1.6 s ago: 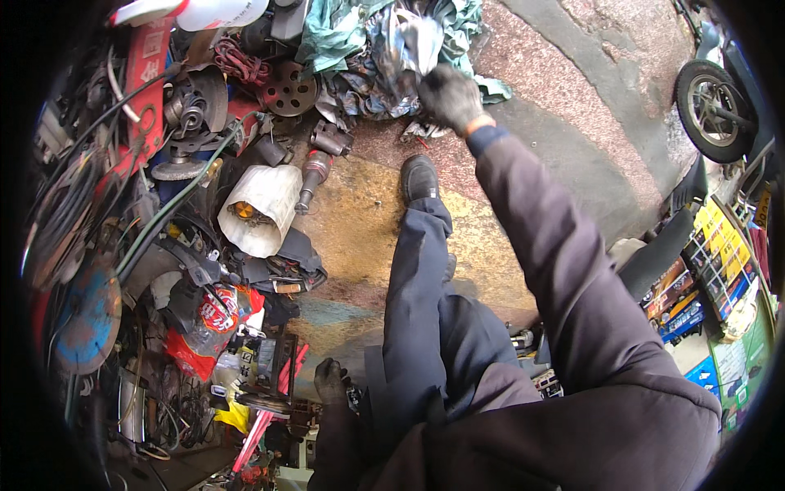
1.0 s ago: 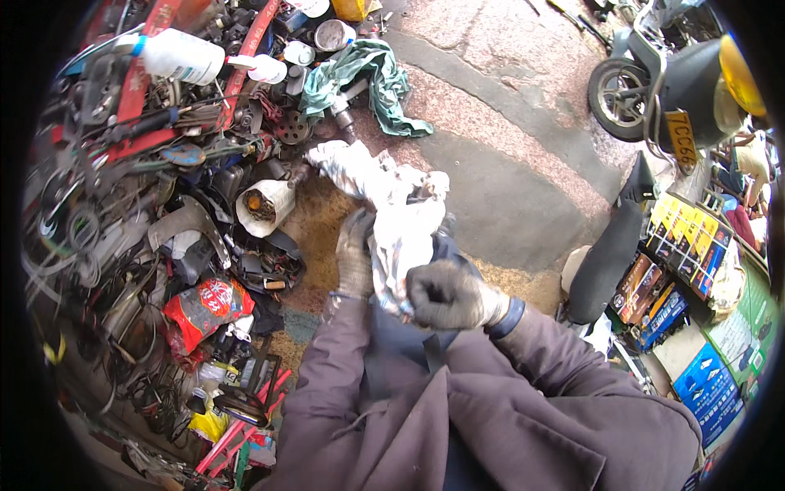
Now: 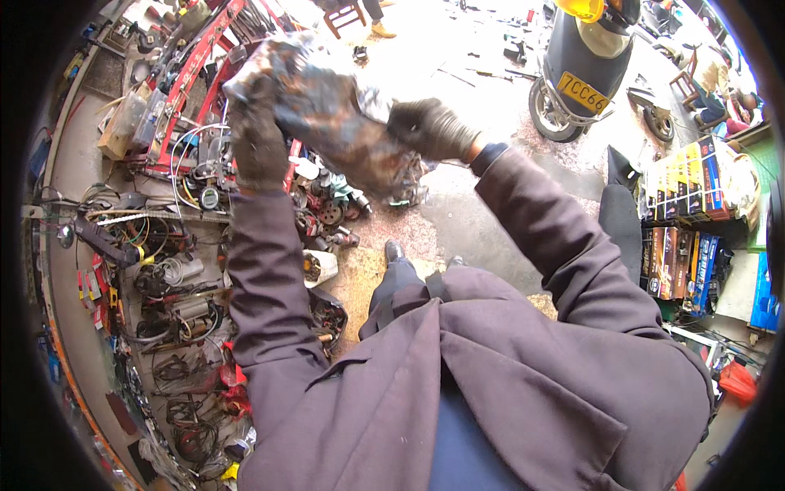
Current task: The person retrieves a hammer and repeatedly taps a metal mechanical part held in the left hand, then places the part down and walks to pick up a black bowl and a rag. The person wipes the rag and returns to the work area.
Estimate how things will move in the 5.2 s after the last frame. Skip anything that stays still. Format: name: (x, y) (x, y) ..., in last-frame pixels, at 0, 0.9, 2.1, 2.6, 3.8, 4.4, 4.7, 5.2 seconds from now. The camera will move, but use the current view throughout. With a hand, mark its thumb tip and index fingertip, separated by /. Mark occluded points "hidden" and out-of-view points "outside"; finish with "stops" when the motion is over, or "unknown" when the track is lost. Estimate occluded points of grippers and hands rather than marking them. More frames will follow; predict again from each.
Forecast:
white patterned rag: (341, 125) (475, 128) (461, 230) (455, 230) (360, 130) stops
green rag: (363, 170) (363, 170) (363, 170) (380, 182) (309, 127) (378, 94) (389, 110) (382, 123)
left hand: (273, 93)/(264, 80) (284, 120)/(295, 114) (396, 210)/(395, 214) (388, 204)/(383, 208) (276, 125)/(278, 122) (322, 64)/(326, 62) (347, 51)/(351, 50) (360, 48)/(357, 50)
right hand: (391, 132)/(392, 121) (527, 50)/(518, 34) (489, 226)/(493, 230) (480, 257)/(482, 261) (294, 113)/(292, 104) (336, 37)/(347, 28) (359, 42)/(362, 42) (350, 57)/(353, 61)

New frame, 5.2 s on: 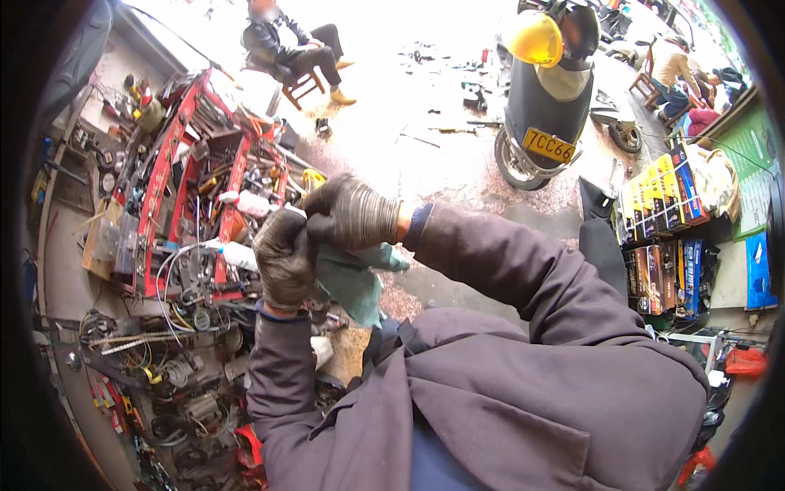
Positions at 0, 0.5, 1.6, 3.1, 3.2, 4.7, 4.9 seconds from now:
green rag: (353, 277) (361, 261) (345, 285) (220, 357) (221, 357) (351, 255) (393, 256)
left hand: (315, 220)/(312, 221) (306, 235)/(314, 235) (306, 271)/(308, 267) (239, 369)/(241, 366) (237, 369)/(240, 366) (332, 289)/(334, 282) (346, 289)/(349, 281)
right hand: (307, 230)/(311, 223) (318, 222)/(314, 223) (309, 258)/(315, 264) (231, 320)/(231, 316) (230, 315)/(231, 313) (330, 270)/(342, 280) (344, 277)/(344, 280)

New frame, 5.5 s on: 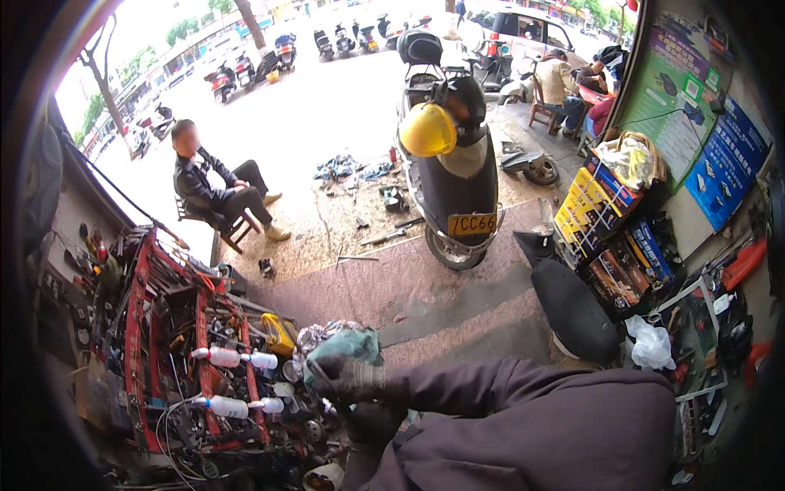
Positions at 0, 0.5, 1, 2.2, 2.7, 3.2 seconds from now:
green rag: (347, 350) (300, 367) (296, 382) (311, 374) (304, 379) (300, 379)
large metal scissors: (321, 372) (335, 333) (352, 369) (335, 389) stops
left hand: (343, 393)/(370, 386) (306, 378)/(293, 368) (294, 380)/(289, 377) (303, 377)/(291, 370) (299, 378)/(291, 373) (296, 378)/(286, 369)
right hand: (312, 388)/(311, 385) (334, 355)/(339, 359) (370, 391)/(362, 381) (343, 406)/(351, 411) (340, 412)/(348, 413) (334, 405)/(347, 414)

